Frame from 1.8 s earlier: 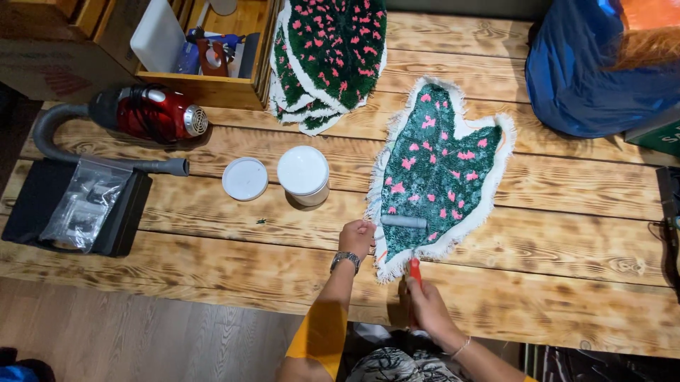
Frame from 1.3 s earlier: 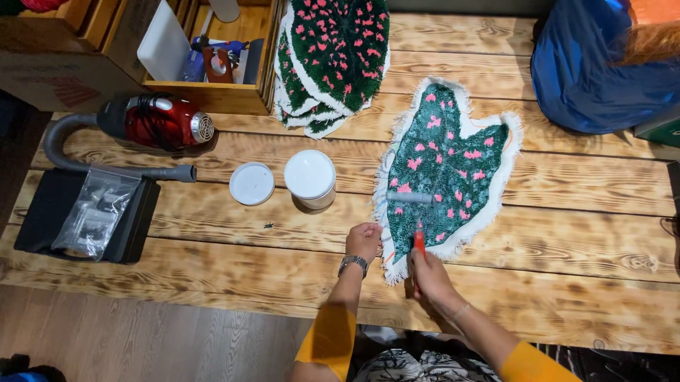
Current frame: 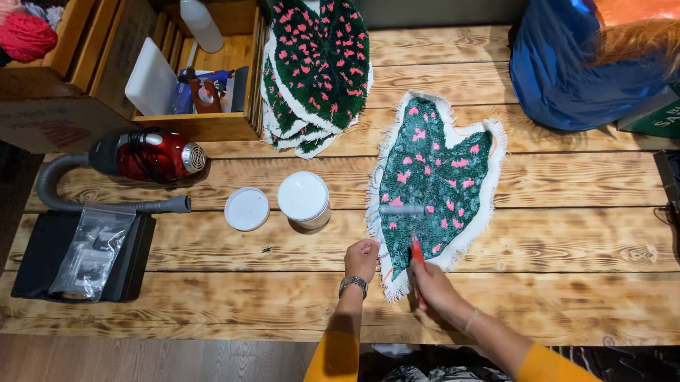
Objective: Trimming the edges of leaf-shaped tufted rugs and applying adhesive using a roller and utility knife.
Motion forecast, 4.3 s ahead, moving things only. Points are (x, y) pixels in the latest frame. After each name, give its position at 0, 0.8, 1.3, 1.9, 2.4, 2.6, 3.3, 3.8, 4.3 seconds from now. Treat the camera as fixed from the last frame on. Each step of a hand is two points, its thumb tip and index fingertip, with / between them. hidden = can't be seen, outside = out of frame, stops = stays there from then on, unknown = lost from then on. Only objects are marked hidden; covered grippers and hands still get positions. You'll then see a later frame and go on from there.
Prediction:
small paint roller with red handle: (414, 241) (425, 237) (437, 245) (441, 293) (508, 234) (512, 212) (496, 158) (351, 207) (338, 216)
left hand: (378, 243)/(377, 242) (376, 244)/(376, 245) (376, 246)/(376, 247) (372, 246)/(374, 247) (396, 295)/(395, 289) (395, 296)/(393, 291) (416, 293)/(412, 289) (381, 282)/(367, 275) (377, 290)/(365, 277)
right hand: (413, 260)/(410, 281) (423, 250)/(418, 268) (431, 260)/(424, 277) (437, 315)/(435, 333) (469, 247)/(473, 260) (476, 228)/(481, 233) (478, 185)/(489, 188) (373, 218)/(373, 202) (359, 227)/(360, 217)

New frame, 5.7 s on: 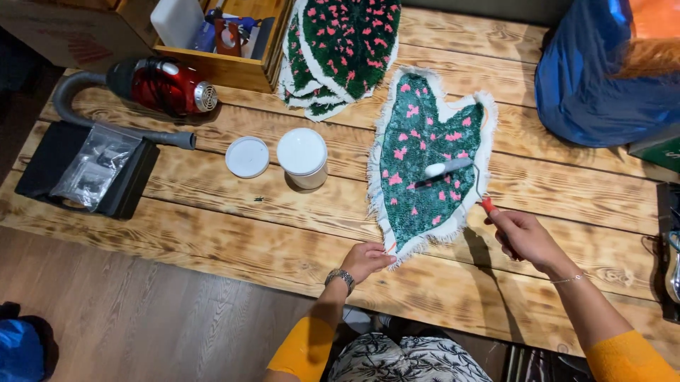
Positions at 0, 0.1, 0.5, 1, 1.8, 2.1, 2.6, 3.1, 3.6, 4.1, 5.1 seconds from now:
small paint roller with red handle: (481, 197) (476, 205) (464, 210) (448, 219) (446, 237) (451, 221) (465, 231) (479, 232) (485, 218) (501, 199) (523, 190)
green leaf-shaped rug with pink spots and white fringe: (427, 161) (428, 161) (428, 163) (429, 163) (429, 161) (430, 162) (430, 160) (431, 160) (432, 160) (442, 160) (447, 154)
left hand: (392, 259)/(387, 251) (396, 262)/(393, 255) (395, 263)/(390, 259) (395, 264)/(391, 259) (394, 263)/(391, 260) (394, 263)/(390, 258) (395, 264)/(388, 261) (394, 263)/(387, 257) (394, 263)/(389, 261) (402, 246)/(380, 254) (489, 267)/(462, 228)
right hand: (495, 213)/(487, 227) (487, 220)/(485, 234) (473, 224)/(478, 237) (459, 232)/(464, 240) (459, 253)/(463, 259) (460, 235)/(467, 244) (477, 247)/(486, 258) (491, 250)/(499, 257) (495, 233)/(502, 241) (508, 213)/(518, 225) (538, 206)/(547, 208)

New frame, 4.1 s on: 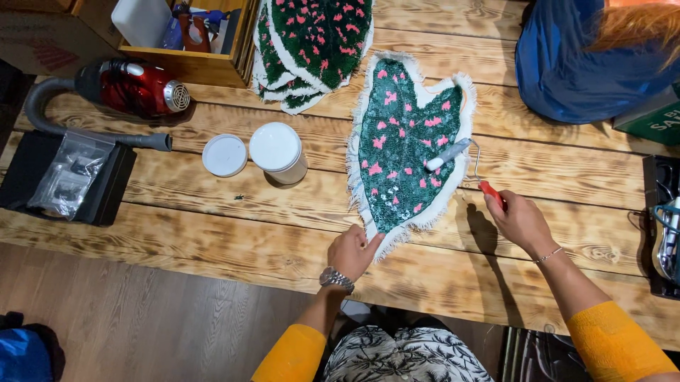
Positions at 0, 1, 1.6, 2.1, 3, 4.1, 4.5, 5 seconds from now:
small paint roller with red handle: (480, 184) (501, 173) (504, 168) (478, 158) (482, 137) (437, 134) (444, 138) (426, 121)
left hand: (380, 238)/(359, 248) (472, 253)/(444, 216) (479, 231)/(444, 200) (478, 232)/(446, 200) (475, 233)/(445, 200) (473, 236)/(444, 201) stops
right hand: (486, 198)/(499, 209) (516, 189)/(526, 191) (520, 182)/(528, 184) (493, 166)/(497, 170) (494, 145)/(505, 150) (447, 142)/(452, 151) (457, 147)/(463, 156) (433, 127)/(441, 141)

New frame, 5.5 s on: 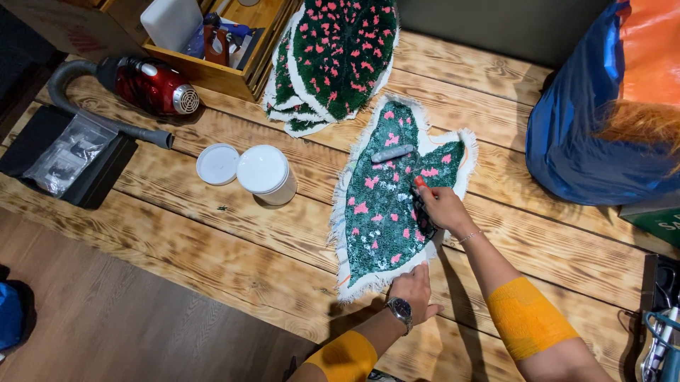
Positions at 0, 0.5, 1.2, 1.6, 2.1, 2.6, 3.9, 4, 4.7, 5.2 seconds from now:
small paint roller with red handle: (416, 179) (405, 186) (401, 196) (443, 225) (451, 220) (473, 218) (437, 208) (452, 203) (456, 203) (412, 229)
right hand: (421, 187)/(428, 208) (410, 196)/(417, 214) (407, 206)/(417, 221) (456, 235)/(459, 243) (466, 231)/(468, 232) (485, 223)/(492, 227) (458, 210)/(456, 199) (467, 206)/(462, 197) (475, 205)/(477, 192) (435, 229)/(439, 219)

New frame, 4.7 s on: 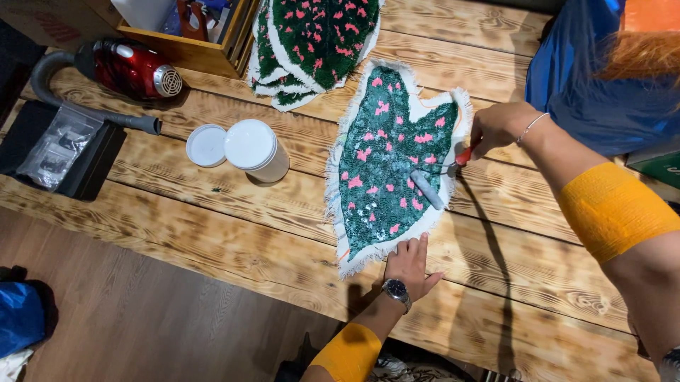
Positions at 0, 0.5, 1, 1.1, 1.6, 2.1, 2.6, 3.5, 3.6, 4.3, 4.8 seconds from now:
small paint roller with red handle: (455, 163) (411, 193) (429, 182) (423, 185) (406, 200) (413, 194) (421, 192) (404, 207) (417, 203) (409, 206) (388, 212)
left hand: (441, 276)/(422, 232) (443, 286)/(418, 240) (439, 290)/(423, 246) (440, 290)/(423, 245) (438, 292)/(420, 247) (437, 293)/(419, 247) (414, 273)/(401, 262) (372, 250)/(369, 254) (372, 250)/(368, 254) (375, 257)/(370, 258) (336, 261)/(336, 260)
right hand: (475, 163)/(477, 150) (434, 191)/(438, 181) (442, 185)/(445, 174) (444, 185)/(446, 171) (421, 202)/(428, 189) (433, 197)/(441, 188) (442, 199)/(447, 188) (423, 212)/(429, 201) (435, 207)/(443, 201) (426, 211)/(432, 200) (407, 218)/(415, 207)

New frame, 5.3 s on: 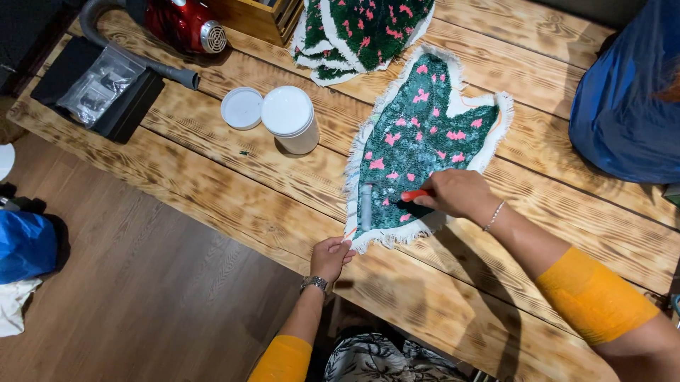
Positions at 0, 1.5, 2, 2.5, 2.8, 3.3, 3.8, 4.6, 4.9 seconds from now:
small paint roller with red handle: (399, 197) (382, 230) (381, 254) (374, 251) (378, 214) (400, 213) (402, 224) (396, 199) (404, 226)
green leaf-shaped rug with pink spots and white fringe: (420, 152) (421, 152) (419, 155) (419, 157) (418, 156) (406, 150) (409, 155) (404, 154) (401, 154)
left hand: (349, 242)/(349, 242) (349, 213)/(350, 211) (349, 213)/(350, 212) (348, 213)/(351, 215) (347, 213)/(349, 213) (346, 241)/(343, 242) (346, 247)/(339, 244) (345, 246)/(337, 244) (340, 222)/(334, 227)
right hand: (414, 204)/(421, 194) (380, 256)/(376, 264) (377, 278)/(374, 276) (369, 273)/(366, 272) (373, 235)/(366, 244) (397, 231)/(390, 238) (399, 242)/(392, 251) (396, 217)/(389, 229) (405, 246)/(397, 249)

